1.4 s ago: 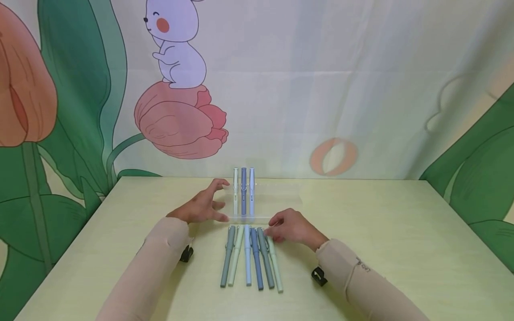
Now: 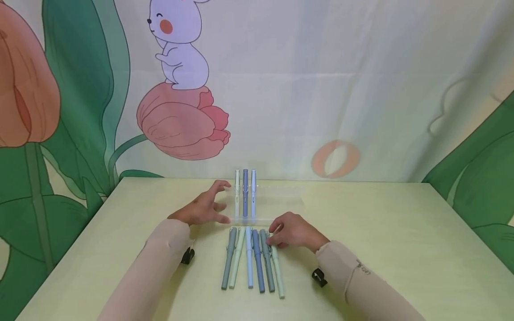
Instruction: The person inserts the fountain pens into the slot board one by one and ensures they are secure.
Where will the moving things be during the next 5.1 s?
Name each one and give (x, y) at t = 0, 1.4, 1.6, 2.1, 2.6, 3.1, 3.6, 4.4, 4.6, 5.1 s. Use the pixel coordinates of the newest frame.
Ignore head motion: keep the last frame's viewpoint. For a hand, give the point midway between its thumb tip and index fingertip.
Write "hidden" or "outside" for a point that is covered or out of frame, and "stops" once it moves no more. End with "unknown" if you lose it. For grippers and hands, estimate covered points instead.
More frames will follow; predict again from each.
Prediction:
pale green fountain pen: (278, 271) (280, 248) (277, 232) (274, 214) (272, 199) (268, 191) (265, 187) (263, 189) stops
right hand: (268, 233) (273, 212) (272, 201) (270, 185) (269, 172) (267, 165) (264, 163) (261, 166) (260, 167) (261, 171)

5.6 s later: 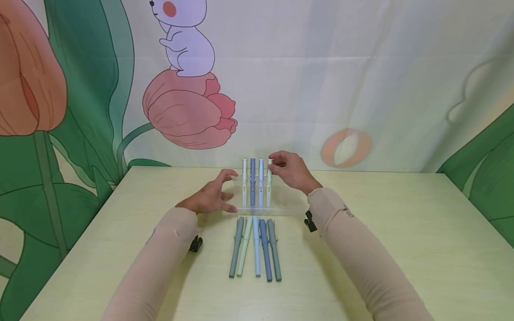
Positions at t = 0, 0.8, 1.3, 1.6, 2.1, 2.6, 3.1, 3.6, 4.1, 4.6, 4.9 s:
gray-green fountain pen: (275, 250) (275, 250) (275, 250) (275, 250) (275, 250) (275, 250) (275, 250) (275, 250) (276, 251) (290, 248) (292, 248)
right hand: (268, 162) (268, 162) (278, 160) (282, 170) (277, 189) (276, 201) (274, 212) (272, 219) stops

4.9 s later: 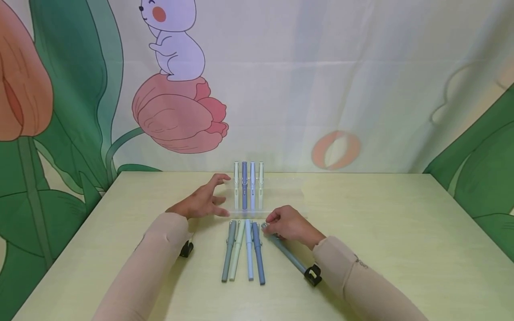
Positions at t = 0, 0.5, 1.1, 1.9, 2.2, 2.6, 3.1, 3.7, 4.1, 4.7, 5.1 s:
gray-green fountain pen: (285, 250) (283, 247) (278, 236) (276, 221) (278, 214) (279, 203) (277, 192) (275, 184) (274, 178) (272, 179) (270, 180)
right hand: (265, 223) (263, 218) (266, 206) (269, 194) (270, 186) (271, 176) (271, 165) (270, 157) stops

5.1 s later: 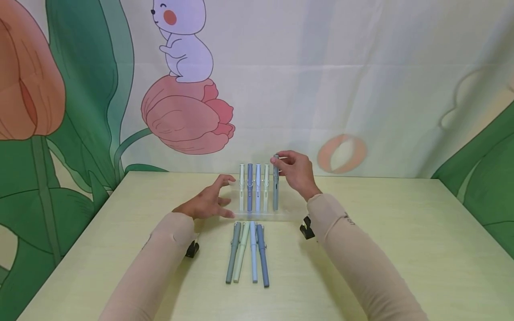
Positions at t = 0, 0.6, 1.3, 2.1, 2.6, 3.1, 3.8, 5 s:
right hand: (272, 158) (271, 160) (272, 165) (271, 167) (272, 167) (276, 162) (277, 173) (263, 204)

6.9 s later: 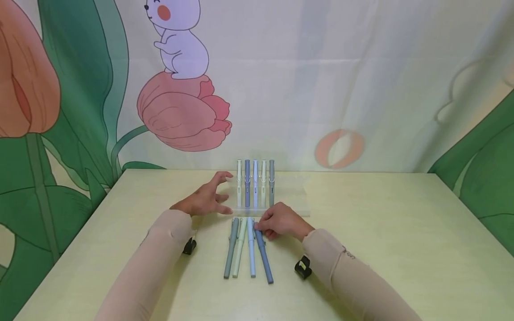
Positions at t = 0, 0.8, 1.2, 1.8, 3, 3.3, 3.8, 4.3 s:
dark blue fountain pen: (263, 252) (273, 241) (275, 232) (278, 217) (283, 200) (284, 193) (285, 181) (283, 177)
right hand: (258, 223) (262, 210) (268, 199) (275, 185) (279, 172) (280, 167) (282, 156) (280, 153)

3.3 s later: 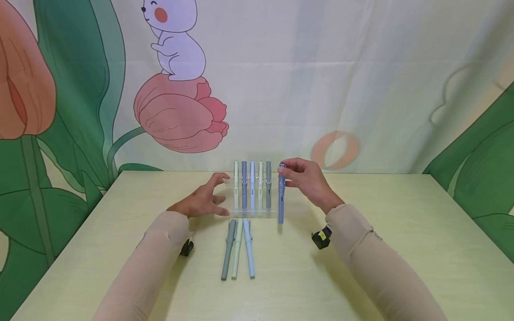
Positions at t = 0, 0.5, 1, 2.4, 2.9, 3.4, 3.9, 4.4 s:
dark blue fountain pen: (281, 193) (282, 182) (280, 178) (277, 184) stops
right hand: (277, 168) (279, 158) (277, 154) (273, 164) (273, 164) (273, 163) (275, 161) (278, 158)

